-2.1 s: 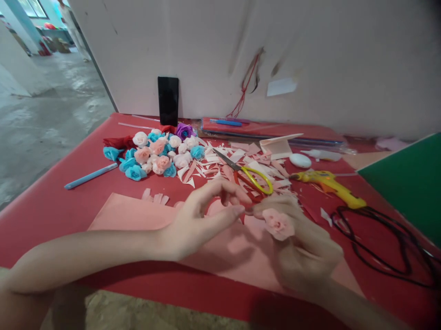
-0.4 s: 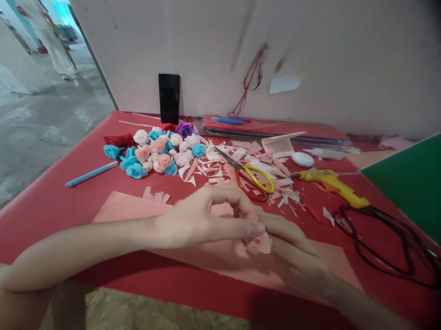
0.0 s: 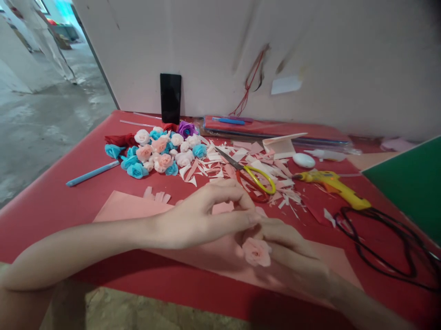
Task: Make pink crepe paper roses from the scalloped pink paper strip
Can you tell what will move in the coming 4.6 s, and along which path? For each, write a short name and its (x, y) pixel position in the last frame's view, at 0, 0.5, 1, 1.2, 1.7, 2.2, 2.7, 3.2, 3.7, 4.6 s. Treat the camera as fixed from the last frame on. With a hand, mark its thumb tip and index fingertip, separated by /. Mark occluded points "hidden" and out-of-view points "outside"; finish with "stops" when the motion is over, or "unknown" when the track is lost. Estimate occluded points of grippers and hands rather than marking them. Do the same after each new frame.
pink crepe paper rose: (256, 251) (262, 243) (235, 225) (216, 248) (210, 254) (211, 253) (218, 225) (275, 217) (270, 214) (282, 241)
left hand: (265, 216)/(250, 234) (247, 191)/(246, 208) (206, 190)/(206, 198) (185, 202)/(191, 203) (183, 206)/(186, 207) (178, 195)/(178, 199) (177, 194)/(179, 202) (255, 221)/(262, 217) (266, 222)/(278, 221) (263, 234)/(272, 244)
right hand: (259, 238)/(251, 263) (262, 238)/(256, 262) (235, 219)/(235, 235) (222, 243)/(226, 265) (218, 249)/(216, 270) (218, 248)/(217, 268) (222, 225)/(225, 244) (270, 226)/(259, 236) (263, 215)/(247, 237) (265, 238)/(262, 262)

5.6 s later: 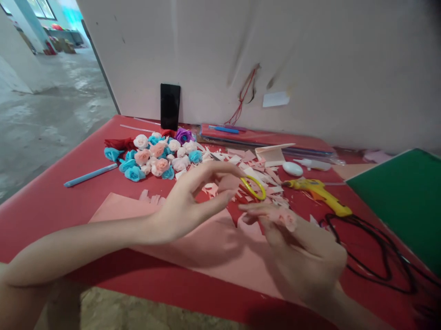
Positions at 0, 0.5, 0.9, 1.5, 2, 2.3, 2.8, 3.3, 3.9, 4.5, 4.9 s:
pink crepe paper rose: (286, 219) (263, 216) (264, 230) (256, 240) (245, 244) (247, 242) (252, 235) (298, 215) (291, 214) (241, 260) (241, 263)
left hand: (231, 192)/(243, 185) (249, 220)/(266, 215) (248, 235)/(266, 221) (246, 243)/(262, 228) (240, 249)/(261, 235) (244, 250)/(258, 238) (243, 237)/(264, 232) (242, 209)/(262, 210) (232, 193)/(244, 164) (242, 233)/(234, 248) (243, 241)/(237, 252)
right hand: (256, 214)/(245, 220) (240, 219)/(238, 248) (246, 235)/(249, 263) (244, 238)/(245, 262) (240, 236)/(241, 271) (239, 235)/(245, 272) (254, 229)/(242, 249) (267, 218)/(260, 234) (266, 223)/(258, 238) (247, 246)/(230, 247) (253, 252)/(227, 238)

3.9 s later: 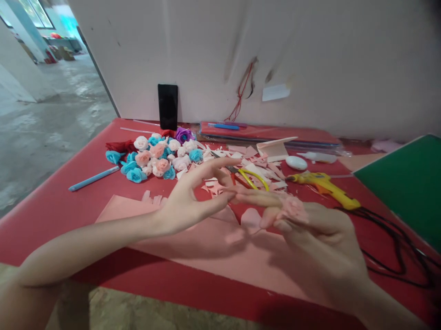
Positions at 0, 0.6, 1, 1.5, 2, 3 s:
pink crepe paper rose: (293, 209) (244, 257) (244, 261) (240, 264) stops
left hand: (232, 190)/(243, 161) (243, 230)/(236, 246) (245, 238)/(240, 250) (242, 237)/(236, 250) (240, 252)/(237, 260) (241, 255)/(234, 260)
right hand: (267, 219)/(260, 235) (250, 243)/(233, 244) (255, 249)/(230, 236) (242, 249)/(230, 238) (239, 255)/(225, 241) (230, 259)/(225, 244)

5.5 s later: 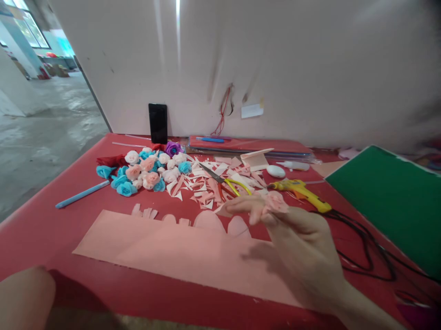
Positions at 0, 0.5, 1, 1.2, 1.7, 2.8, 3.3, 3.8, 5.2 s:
pink crepe paper rose: (275, 202) (269, 199) (247, 222) (236, 230) (234, 232) (230, 240) (229, 242) (228, 245) (233, 242)
pink crepe paper petal: (224, 211) (223, 212) (214, 219) hidden hidden hidden hidden hidden hidden
right hand: (255, 214)/(250, 231) (255, 208)/(252, 232) (230, 233)/(227, 258) (220, 238)/(207, 255) (216, 245)/(212, 269) (213, 246)/(204, 262) (207, 257)/(198, 258) (210, 259)/(207, 276) (212, 248)/(206, 266)

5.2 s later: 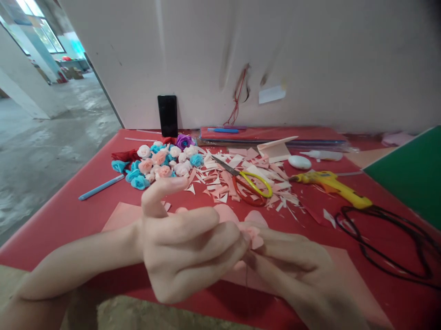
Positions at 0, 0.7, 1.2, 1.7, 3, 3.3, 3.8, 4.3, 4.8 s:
pink crepe paper rose: (254, 238) (250, 243) (270, 230) (302, 222) (266, 222) (262, 223) (255, 230) (255, 236) (255, 236)
right hand: (230, 244)/(223, 262) (230, 251)/(221, 264) (247, 235)/(235, 250) (272, 233)/(260, 244) (253, 238)/(254, 265) (259, 240)/(256, 265) (262, 250)/(260, 272) (260, 252)/(264, 277) (243, 237)/(244, 260)

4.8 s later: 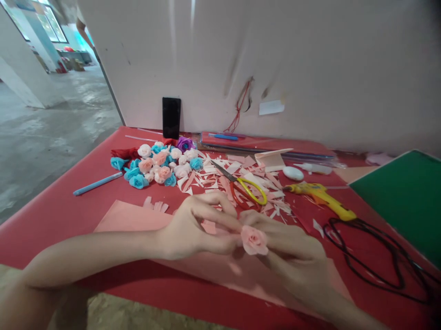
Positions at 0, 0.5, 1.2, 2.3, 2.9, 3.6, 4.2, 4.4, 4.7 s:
pink crepe paper rose: (254, 240) (256, 266) (271, 219) (258, 235) (263, 221) (263, 229) (262, 231) (259, 233) (249, 230)
pink crepe paper petal: hidden hidden hidden (243, 233) (246, 217) (246, 225) (250, 219) (249, 220) (245, 217)
left hand: (244, 246)/(261, 242) (249, 248)/(253, 268) (240, 215)/(251, 188) (247, 215)/(259, 235) (242, 221)/(258, 232) (244, 225)/(249, 233) (242, 231)/(250, 232) (251, 238)/(251, 231) (247, 231)/(242, 230)

